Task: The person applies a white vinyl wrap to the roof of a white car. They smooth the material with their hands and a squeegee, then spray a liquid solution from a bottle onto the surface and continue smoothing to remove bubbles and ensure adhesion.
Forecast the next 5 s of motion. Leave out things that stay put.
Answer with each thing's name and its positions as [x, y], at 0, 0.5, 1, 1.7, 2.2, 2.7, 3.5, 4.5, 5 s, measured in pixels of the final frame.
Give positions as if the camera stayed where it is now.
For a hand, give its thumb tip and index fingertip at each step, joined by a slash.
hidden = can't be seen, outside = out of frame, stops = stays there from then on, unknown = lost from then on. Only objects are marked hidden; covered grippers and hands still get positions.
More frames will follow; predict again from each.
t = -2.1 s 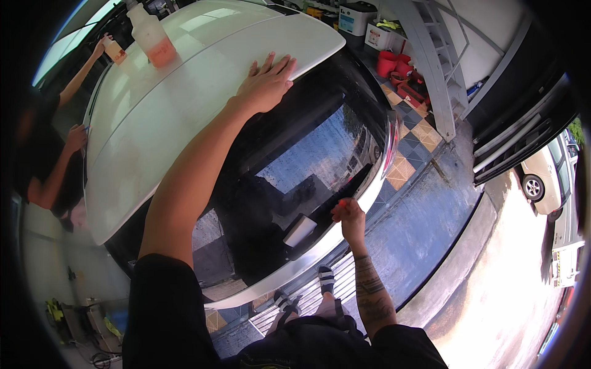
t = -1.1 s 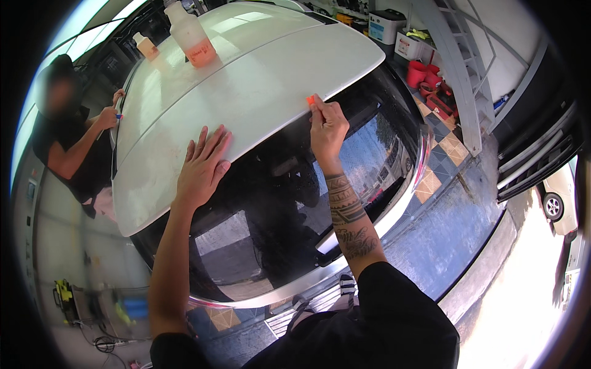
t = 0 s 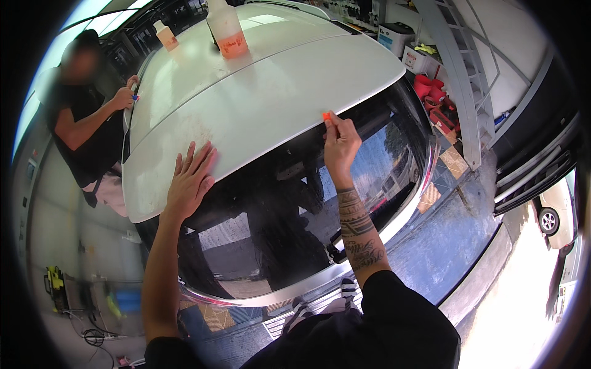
small orange squeegee pad: [327, 116] [300, 128] [198, 186] [191, 176] [168, 166] [152, 159] [179, 110] [167, 117] [170, 122]
left hand: [217, 177]/[215, 149] [208, 180]/[204, 151] [195, 187]/[196, 160] [194, 179]/[196, 171] [221, 188]/[225, 183] [150, 160]/[148, 160] [174, 116]/[175, 117] [173, 121]/[173, 121] [180, 125]/[183, 125]
right hand: [320, 123]/[321, 116] [317, 126]/[316, 118] [207, 186]/[203, 180] [270, 108]/[274, 96] [273, 107]/[275, 98] [279, 106]/[280, 96] stops

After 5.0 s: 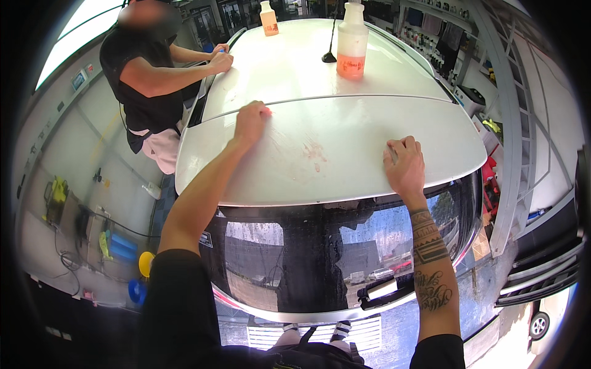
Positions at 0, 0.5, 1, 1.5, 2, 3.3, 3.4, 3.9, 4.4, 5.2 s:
small orange squeegee pad: [269, 113] [299, 140] [286, 123] hidden hidden hidden hidden hidden hidden hidden
left hand: [278, 121]/[281, 122] [277, 124]/[276, 124] [266, 117]/[267, 119] [221, 115]/[219, 118] [260, 106]/[258, 107] [287, 117]/[284, 117] [227, 124]/[226, 126] [270, 122]/[271, 123] [276, 128]/[274, 131] [242, 131]/[241, 136]
right hand: [391, 155]/[394, 146] [392, 155]/[395, 147] [392, 154]/[395, 146] [389, 153]/[392, 145] [395, 157]/[398, 147] [400, 160]/[402, 148] [392, 158]/[394, 145] [395, 152]/[405, 134] [393, 144]/[403, 125] [385, 140]/[397, 122]

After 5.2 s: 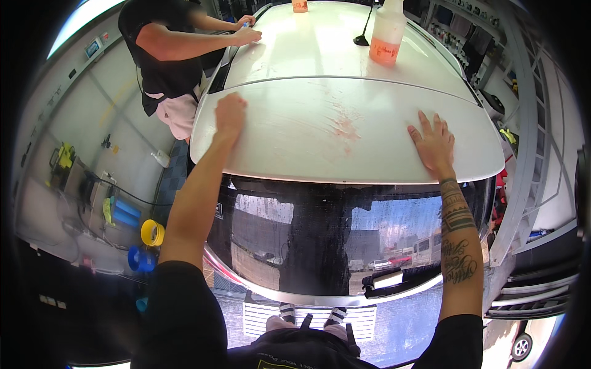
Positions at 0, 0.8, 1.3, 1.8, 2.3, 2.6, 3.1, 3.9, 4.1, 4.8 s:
left hand: [265, 101]/[263, 107] [253, 102]/[254, 105] [283, 120]/[282, 122] [238, 114]/[240, 118] [256, 120]/[257, 121] [240, 121]/[240, 123] [267, 133]/[263, 134] [224, 129]/[224, 135] [273, 140]/[271, 143] [249, 138]/[248, 141]
right hand: [411, 128]/[424, 112] [413, 142]/[427, 125] [418, 146]/[430, 129] unknown

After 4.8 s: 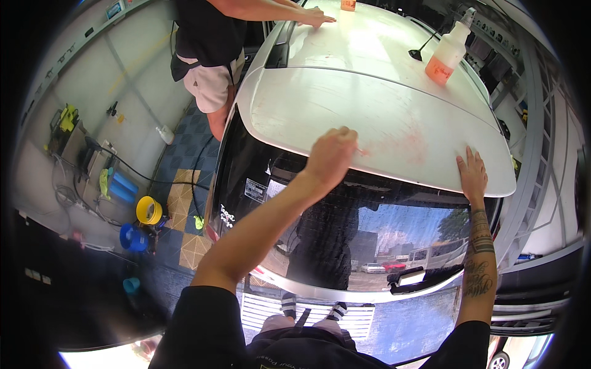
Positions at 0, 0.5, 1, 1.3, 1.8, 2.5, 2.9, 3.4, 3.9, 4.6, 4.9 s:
left hand: [315, 122]/[311, 125] [280, 118]/[276, 123] [309, 128]/[306, 131] [317, 128]/[312, 130] [296, 124]/[291, 128] [303, 134]/[298, 138] [299, 136]/[293, 141] [346, 141]/[339, 145] [404, 159]/[398, 160] [447, 161]/[450, 159] [414, 158]/[423, 140]

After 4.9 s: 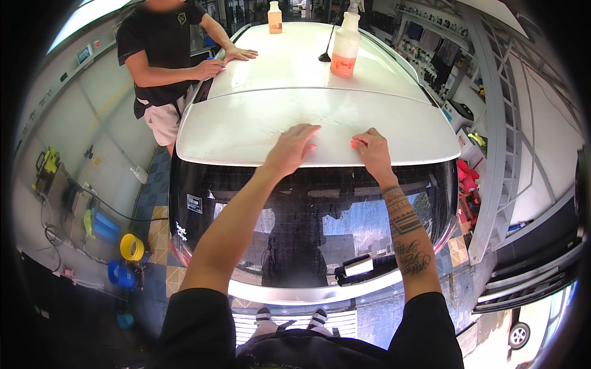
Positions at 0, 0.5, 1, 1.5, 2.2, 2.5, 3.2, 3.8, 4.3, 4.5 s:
small orange squeegee pad: [355, 143] [340, 151] [301, 157] [337, 153] [368, 153] [329, 159] [326, 157] [309, 163] [315, 160] [337, 167]
left hand: [312, 147]/[317, 128] [229, 167]/[247, 130] [222, 166]/[241, 130] [220, 168]/[239, 131] stops
right hand: [359, 141]/[356, 139] [331, 148]/[335, 150] [316, 152]/[319, 154] [321, 152]/[323, 153] [341, 152]/[342, 154] [315, 159]/[318, 162] [297, 163]/[298, 158] [305, 167]/[308, 165] [319, 166]/[322, 163] [324, 170]/[327, 168]

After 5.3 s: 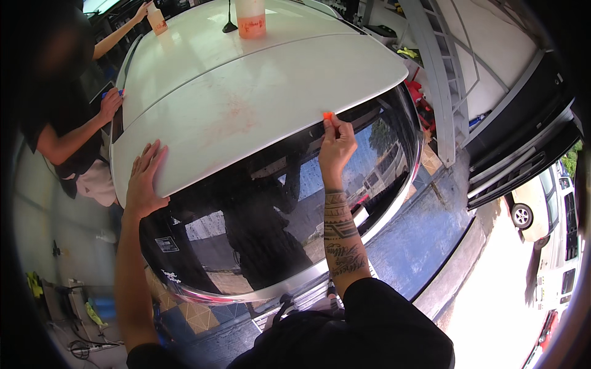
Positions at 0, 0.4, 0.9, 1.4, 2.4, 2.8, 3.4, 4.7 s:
small orange squeegee pad: [328, 116] [248, 136] [262, 112] [281, 103] [292, 93] [289, 86] [232, 117] [219, 121]
right hand: [295, 132]/[297, 130] [269, 125]/[271, 128] [265, 116]/[268, 117] [266, 110]/[268, 112] [298, 96]/[300, 97] [269, 95]/[272, 96] [247, 109]/[249, 110] [234, 105]/[237, 103]

